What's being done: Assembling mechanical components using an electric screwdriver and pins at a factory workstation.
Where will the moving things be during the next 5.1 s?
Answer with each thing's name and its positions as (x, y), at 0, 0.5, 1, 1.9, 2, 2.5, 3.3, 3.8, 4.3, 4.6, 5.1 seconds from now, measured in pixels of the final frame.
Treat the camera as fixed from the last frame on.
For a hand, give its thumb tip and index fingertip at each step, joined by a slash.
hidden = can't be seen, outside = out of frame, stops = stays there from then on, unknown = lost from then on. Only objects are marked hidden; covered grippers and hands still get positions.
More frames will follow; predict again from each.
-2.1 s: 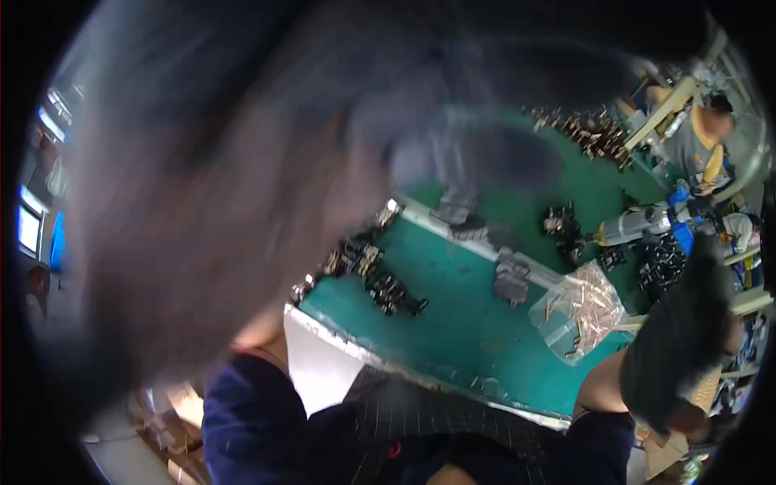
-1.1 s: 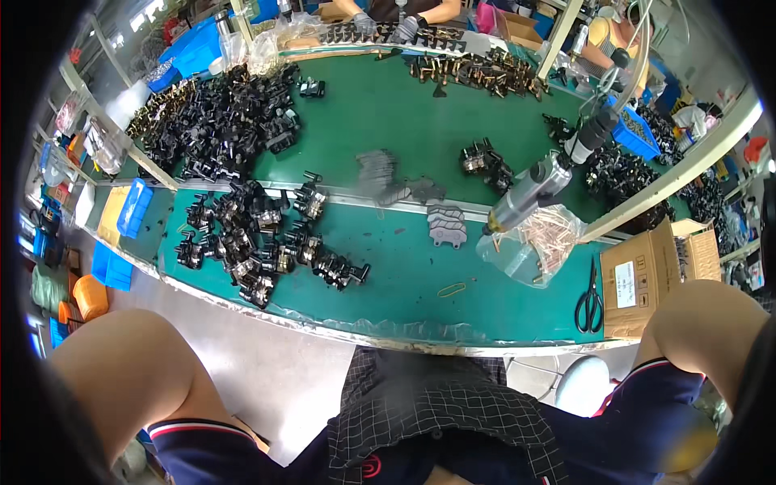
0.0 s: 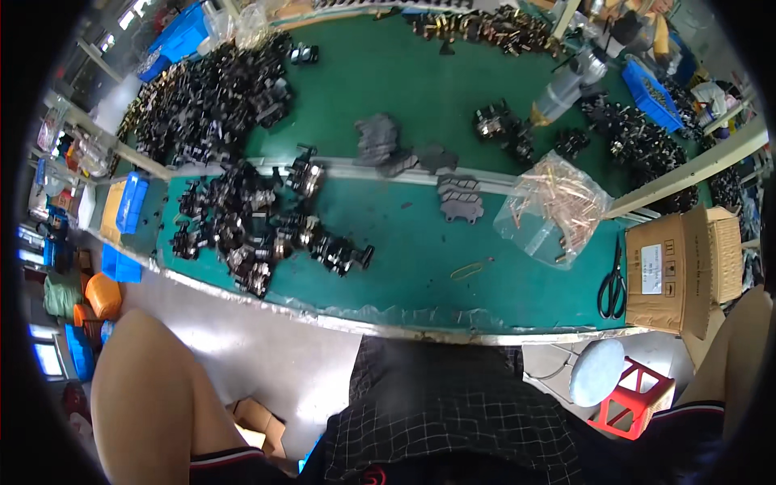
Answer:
black brake caliper: (493, 120) (493, 120) (493, 120) (459, 121) (440, 163) (419, 249) (415, 246) (424, 247) (433, 249) (440, 281) (440, 285)
pair of gray brake pads: (461, 210) (461, 210) (461, 210) (461, 210) (451, 207) (467, 230) (416, 274) hidden hidden hidden hidden
brass pins: hidden hidden hidden hidden hidden hidden hidden hidden hidden (497, 252) (470, 283)
right hand: (649, 239)/(648, 205) (626, 185)/(627, 160) (562, 182)/(562, 171) (483, 207)/(488, 181) (463, 226)/(465, 200) (468, 251)/(475, 230) (445, 281)/(444, 261) (438, 242)/(442, 237) (513, 214)/(520, 209) (497, 254)/(496, 237) (456, 291)/(458, 272)

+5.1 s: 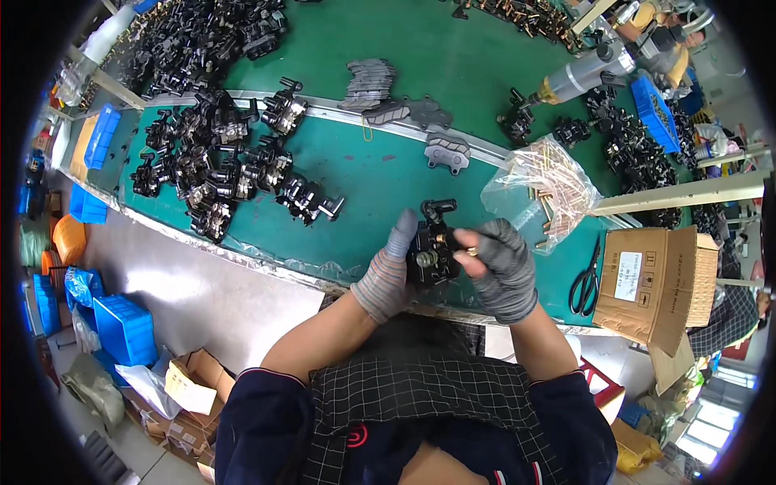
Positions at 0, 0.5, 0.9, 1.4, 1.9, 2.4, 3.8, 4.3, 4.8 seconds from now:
silver electric screwdriver: (588, 73) (588, 73) (548, 131) (521, 149) (531, 161) (535, 181) (553, 227) (586, 42) (586, 42)
black brake caliper: (433, 249) (417, 224) (426, 219) (418, 217) (422, 226) (422, 236) (426, 228) (357, 117) hidden
brass pins: (468, 251) (418, 210) (427, 205) (421, 207) (423, 213) (424, 222) hidden hidden hidden
left hand: (405, 208)/(450, 224) (384, 186)/(426, 201) (401, 176)/(436, 199) (395, 174)/(434, 198) (398, 181)/(438, 202) (404, 189)/(440, 217) (404, 184)/(440, 209) (334, 77)/(357, 99) (347, 75)/(347, 34)
right hand: (450, 258)/(459, 237) (439, 275)/(459, 222) (580, 125)/(507, 77) (586, 179)/(486, 97) (586, 211)/(496, 114) (573, 222)/(495, 141) (599, 288)/(523, 200) (602, 117)/(605, 98) (503, 121)/(513, 109)

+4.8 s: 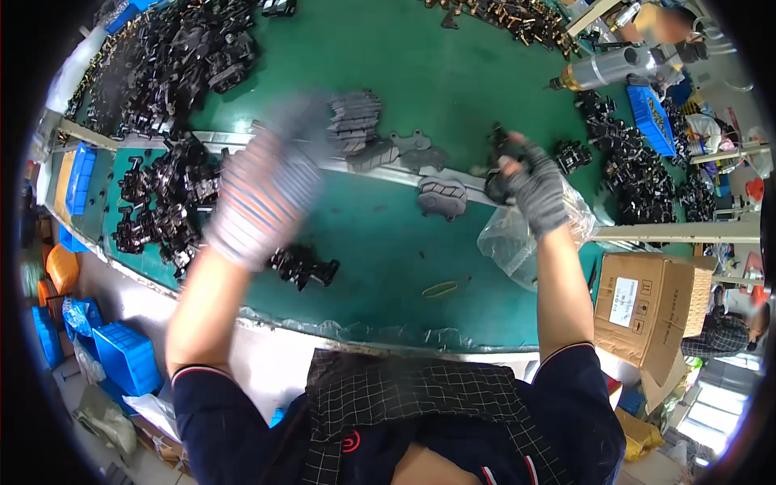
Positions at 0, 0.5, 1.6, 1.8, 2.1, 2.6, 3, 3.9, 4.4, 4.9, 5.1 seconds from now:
silver electric screwdriver: (612, 68) (612, 68) (612, 68) (612, 68) (612, 68) (612, 68) (612, 68) (612, 68) (612, 68) (563, 203) (557, 226)
black brake caliper: (503, 164) (409, 261) (408, 246) (408, 246) (408, 246) (402, 226) (416, 302) (409, 315) (409, 301) (416, 278) (418, 280)
pair of gray brake pads: (441, 198) (438, 193) (420, 325) (415, 280) (420, 265) hidden hidden hidden hidden hidden hidden
brass pins: hidden hidden hidden hidden hidden hidden hidden (420, 330) (408, 295) (416, 268) (417, 272)
left hand: (321, 144)/(317, 87) (403, 274)/(402, 239) (398, 333)/(397, 317) (393, 304)/(391, 288) (409, 287)/(415, 274) (416, 239)/(402, 201) (420, 302)/(419, 276) (379, 308)/(419, 286) (372, 284)/(416, 275) (384, 249)/(422, 252) (384, 247)/(421, 254)
right hand: (499, 162)/(508, 142) (448, 201)/(467, 174) (439, 324)/(437, 311) (436, 288)/(435, 274) (425, 276)/(423, 254) (480, 217)/(495, 202) (498, 244)/(501, 232) (435, 338)/(439, 332) (434, 372)/(444, 364) (599, 280)/(506, 172) (588, 310)/(489, 202)

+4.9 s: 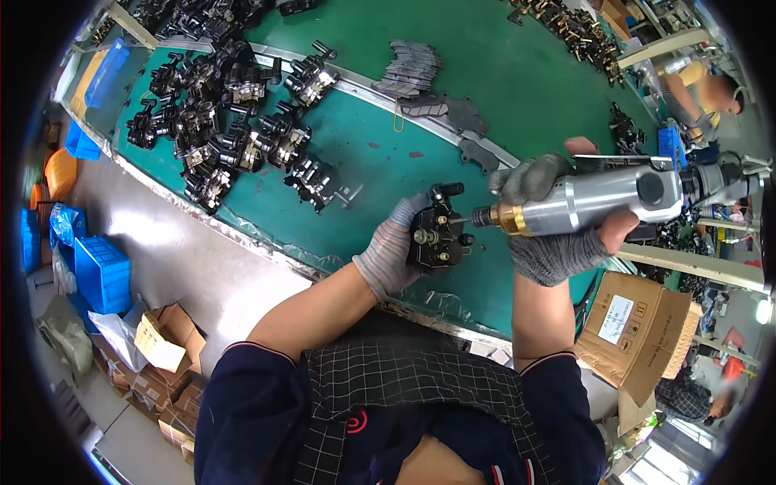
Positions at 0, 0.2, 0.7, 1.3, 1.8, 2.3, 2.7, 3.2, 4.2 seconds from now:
silver electric screwdriver: (588, 200) (577, 213) (573, 237) (590, 321) (638, 248) (646, 123) stops
black brake caliper: (436, 233) (438, 235) (439, 250) (445, 257) (446, 231) outside hidden hidden hidden
pair of gray brake pads: (478, 155) (478, 155) (478, 155) (478, 155) (478, 155) (471, 134) (493, 156) (458, 226) (410, 256)
left hand: (419, 189)/(449, 207) (419, 187)/(449, 208) (424, 196)/(455, 223) (434, 214)/(461, 236) (436, 186)/(458, 209) outside (466, 168)/(466, 150) (448, 222)/(442, 213) (383, 257)/(389, 238)
right hand: (634, 244)/(570, 129) (625, 266)/(559, 142) (606, 304)/(557, 178) (601, 391)/(576, 295) (665, 312)/(649, 180) (479, 141)/(485, 122) (501, 166)/(508, 153) (471, 235)/(471, 219) (419, 263)/(421, 251)

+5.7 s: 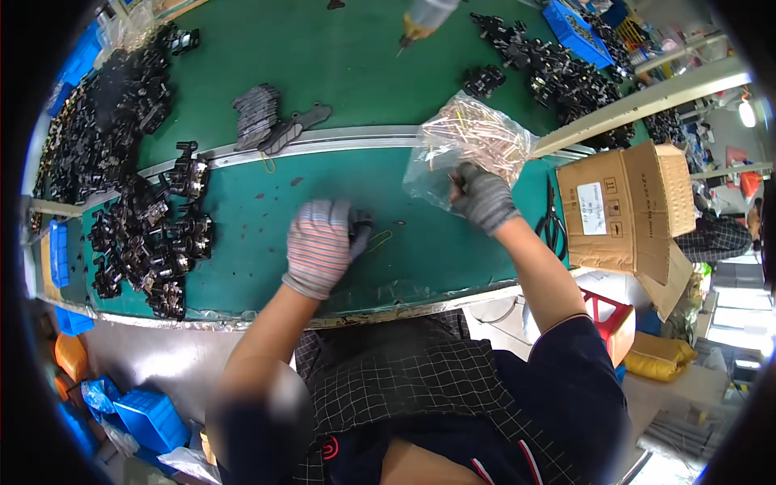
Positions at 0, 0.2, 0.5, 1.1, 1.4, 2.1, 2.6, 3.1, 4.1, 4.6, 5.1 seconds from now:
silver electric screwdriver: (430, 15) (430, 15) (430, 15) (430, 15) (430, 15) outside (291, 170) (332, 223) (337, 247) outside outside
black brake caliper: (358, 227) (353, 223) (339, 224) (323, 255) (329, 244) (336, 209) (338, 237) (358, 241) (369, 229) (183, 118) (251, 28)
black brake caliper: (483, 81) (483, 81) (483, 81) (483, 81) (483, 81) (483, 81) (483, 81) (483, 81) (483, 81) (483, 81) (466, 76)
brass pins: hidden hidden (377, 222) (332, 260) (333, 270) (340, 228) (333, 264) (351, 270) hidden hidden hidden
left hand: (362, 227)/(343, 196) (361, 225)/(340, 198) (323, 219)/(325, 208) (279, 235)/(315, 221) (282, 225)/(316, 212) (293, 186)/(323, 174) (277, 211)/(323, 201) (291, 214)/(339, 207) (312, 209)/(355, 210) (159, 105)/(178, 99) (186, 120)/(187, 109)
right hand: (454, 189)/(455, 180) (431, 166)/(440, 160) (389, 230)/(387, 218) (338, 276)/(323, 259) (348, 279)/(337, 261) outside (343, 175)/(286, 113) (418, 223)/(329, 122) (426, 278)/(339, 182) (504, 65)/(502, 61) (458, 94)/(458, 64)

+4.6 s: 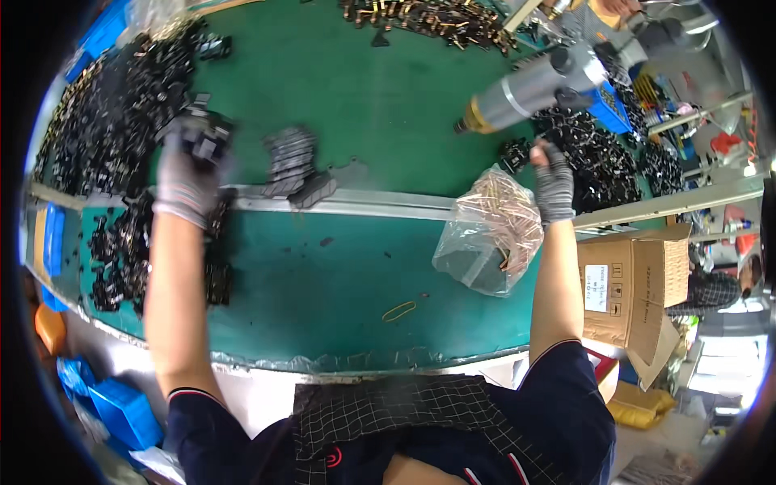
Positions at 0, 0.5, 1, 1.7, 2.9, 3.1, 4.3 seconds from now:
black brake caliper: (204, 136) (290, 50) (290, 50) (290, 50) (290, 50) (290, 50) hidden
black brake caliper: (515, 154) (502, 149) (363, 311) (332, 281) (340, 260) (341, 256) (383, 341)
pair of gray brake pads: (313, 190) (313, 190) (312, 190) (404, 279) hidden hidden hidden
left hand: (182, 121)/(203, 117) (216, 159)/(216, 141) (305, 219)/(291, 200) (343, 300)/(328, 267) (334, 307)/(337, 289) (339, 257)/(335, 229) (352, 323)/(386, 303)
right hand: (545, 148)/(540, 138) (493, 166)/(498, 135) (343, 234)/(335, 202) (409, 296)/(411, 277) (350, 295)/(353, 273) (387, 261)/(388, 250) (477, 255)/(479, 241)

